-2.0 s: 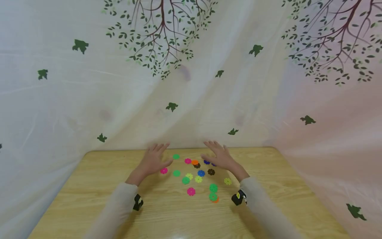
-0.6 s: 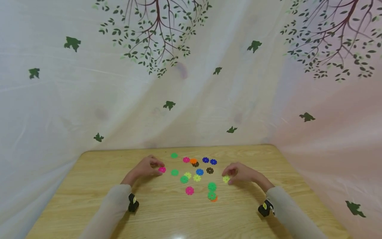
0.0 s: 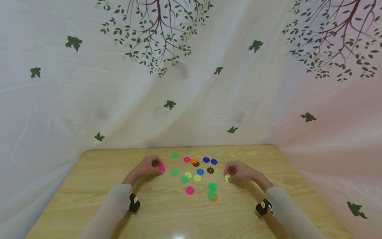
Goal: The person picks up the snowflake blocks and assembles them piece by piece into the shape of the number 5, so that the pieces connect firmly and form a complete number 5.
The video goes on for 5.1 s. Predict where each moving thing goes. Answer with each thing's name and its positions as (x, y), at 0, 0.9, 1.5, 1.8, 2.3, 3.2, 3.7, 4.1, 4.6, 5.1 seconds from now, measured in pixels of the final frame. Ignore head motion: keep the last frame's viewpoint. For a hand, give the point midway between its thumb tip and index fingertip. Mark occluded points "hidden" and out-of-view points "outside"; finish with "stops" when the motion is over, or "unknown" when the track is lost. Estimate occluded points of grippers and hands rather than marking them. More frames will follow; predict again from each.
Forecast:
pink snowflake block: (162, 169) (175, 155) (182, 148) (184, 149) (184, 149) (186, 149) (186, 149) (185, 150) (179, 149) (178, 149)
yellow snowflake block: (227, 178) (204, 158) (195, 148) (193, 149) (190, 150) (191, 148) (191, 147) (189, 151) (185, 149) (184, 149)
left hand: (163, 169) (176, 154) (183, 147) (184, 147) (184, 148) (187, 150) (187, 149) (186, 151) (181, 149) (179, 148)
right hand: (228, 179) (206, 157) (197, 146) (194, 147) (192, 149) (192, 147) (193, 147) (190, 150) (192, 159) (208, 182)

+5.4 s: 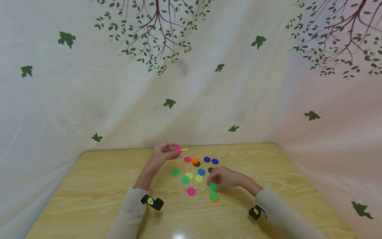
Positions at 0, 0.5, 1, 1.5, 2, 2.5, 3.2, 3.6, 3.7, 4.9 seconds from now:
pink snowflake block: (178, 150) (178, 150) (178, 149) (178, 150) (179, 150) (179, 149) (176, 146) (178, 147) (179, 147) (170, 148)
yellow snowflake block: (184, 149) (184, 150) (184, 149) (185, 149) (186, 151) (185, 152) (184, 148) (185, 148) (185, 149) (177, 151)
green snowflake block: (214, 187) (210, 180) (200, 155) (194, 148) (192, 150) (190, 151) (189, 149) (190, 149) (190, 149) (181, 152)
right hand: (212, 187) (209, 181) (199, 154) (196, 147) (194, 148) (192, 149) (191, 147) (192, 147) (191, 148) (190, 159)

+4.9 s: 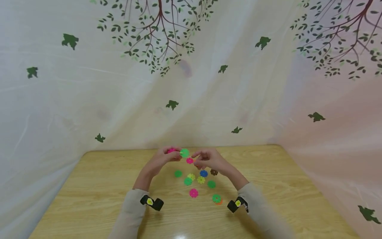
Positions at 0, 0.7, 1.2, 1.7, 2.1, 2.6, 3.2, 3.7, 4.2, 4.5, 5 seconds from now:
pink snowflake block: (173, 150) (169, 147) (169, 147) (171, 148) (172, 149) (175, 150) (178, 166) (176, 163) (176, 157) stops
green snowflake block: (217, 198) (217, 198) (214, 195) (210, 180) (202, 155) (198, 152) (193, 154) stops
left hand: (182, 153) (180, 147) (180, 147) (183, 147) (184, 148) (187, 149) (192, 154) (190, 155) (192, 155) stops
right hand: (193, 161) (214, 195) (214, 195) (210, 180) (203, 154) (199, 152) (197, 153) stops

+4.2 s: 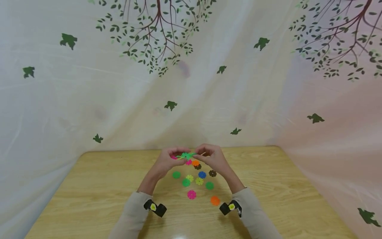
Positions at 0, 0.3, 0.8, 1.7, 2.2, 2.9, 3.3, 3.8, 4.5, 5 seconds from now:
pink snowflake block: (174, 157) (174, 158) (173, 157) (175, 156) (174, 156) (171, 156) (170, 155) (164, 150) stops
green snowflake block: (185, 156) (185, 157) (185, 157) (187, 156) (186, 157) (183, 155) (182, 155) (176, 148) stops
green snowflake block: (190, 155) (191, 156) (191, 155) (192, 155) (191, 156) (190, 156) (189, 155) (183, 148) stops
orange snowflake block: (215, 200) (215, 200) (215, 200) (215, 200) (215, 200) (215, 200) (215, 200) (214, 200) (210, 186) (198, 153)
left hand: (190, 156) (191, 157) (191, 157) (192, 157) (193, 157) (188, 157) (187, 157) (181, 149) stops
right hand: (194, 155) (194, 156) (194, 156) (196, 156) (194, 156) (192, 156) (200, 163) (213, 200) (209, 184) (200, 151)

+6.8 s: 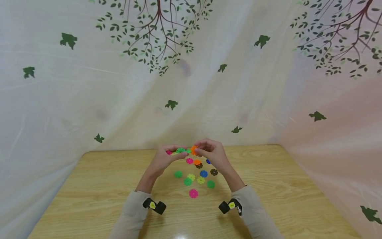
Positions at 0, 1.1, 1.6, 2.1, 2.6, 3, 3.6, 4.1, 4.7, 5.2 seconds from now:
pink snowflake block: (169, 152) (170, 154) (171, 155) (171, 154) (171, 156) (171, 157) (172, 159) (169, 159) stops
green snowflake block: (188, 151) (189, 155) (190, 153) (189, 153) (189, 153) (190, 153) (182, 143) (177, 141) stops
orange snowflake block: (194, 150) (195, 153) (195, 152) (194, 151) (194, 150) (195, 149) (187, 138) (180, 134) stops
left hand: (188, 152) (189, 154) (191, 153) (190, 152) (189, 153) (191, 150) (183, 140) (176, 136) stops
right hand: (195, 148) (196, 152) (197, 150) (197, 148) (196, 148) (197, 147) (193, 150) (191, 190) (192, 196) (193, 192)

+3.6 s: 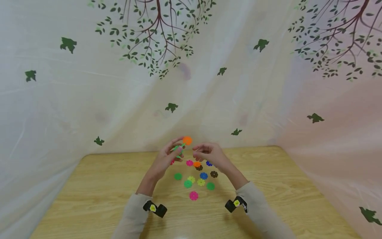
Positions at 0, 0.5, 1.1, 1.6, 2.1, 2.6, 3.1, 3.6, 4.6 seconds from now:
green snowflake block: (183, 145) (177, 143) (177, 144) (176, 143) (176, 142) (179, 144) stops
orange snowflake block: (187, 141) (180, 137) (180, 137) (178, 137) (177, 135) (180, 137) stops
pink snowflake block: (194, 196) (194, 196) (194, 197) (195, 195) (186, 165) stops
left hand: (184, 142) (176, 139) (177, 139) (175, 138) (175, 137) (177, 139) (178, 139) stops
right hand: (194, 152) (192, 192) (192, 199) (194, 194) (186, 165) stops

